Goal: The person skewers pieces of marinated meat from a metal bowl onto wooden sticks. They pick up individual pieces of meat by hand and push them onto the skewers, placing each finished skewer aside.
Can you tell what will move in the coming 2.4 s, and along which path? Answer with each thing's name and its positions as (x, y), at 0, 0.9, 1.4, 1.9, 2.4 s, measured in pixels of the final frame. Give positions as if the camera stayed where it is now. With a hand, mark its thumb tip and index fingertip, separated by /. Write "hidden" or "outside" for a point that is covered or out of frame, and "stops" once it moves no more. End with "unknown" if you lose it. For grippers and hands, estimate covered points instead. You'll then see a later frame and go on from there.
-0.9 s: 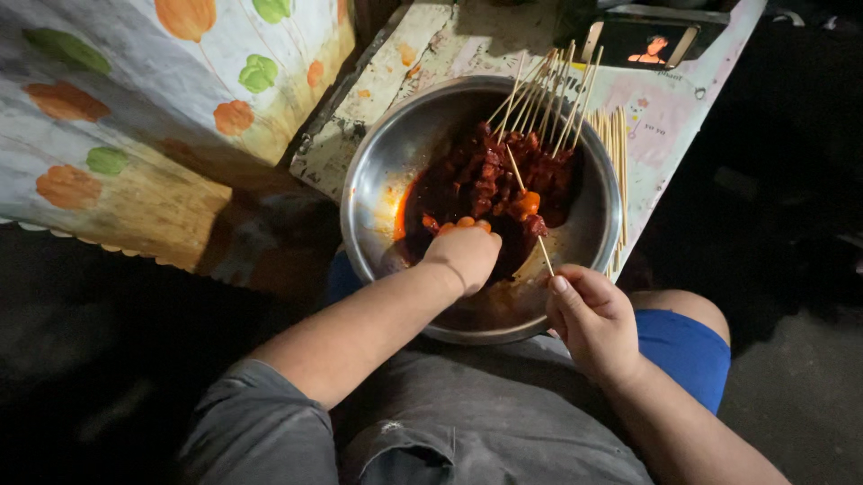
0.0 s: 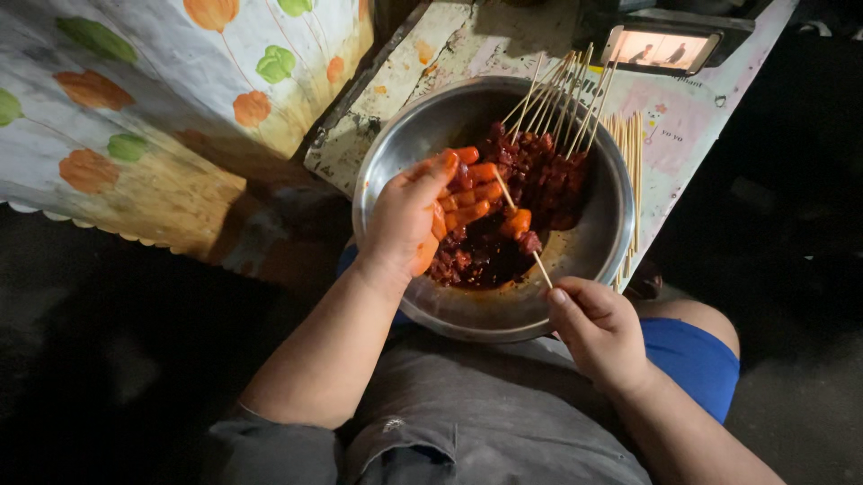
wooden skewer with meat pieces: (522, 228) (514, 250) (523, 254) (525, 248) (521, 222)
piece of red marinated meat: (460, 175) (479, 196) (484, 208) (490, 206) (504, 186)
left hand: (444, 160)/(471, 155) (479, 184)/(482, 177) (502, 208)/(507, 202) (498, 197)/(505, 189) (521, 219)/(533, 216)

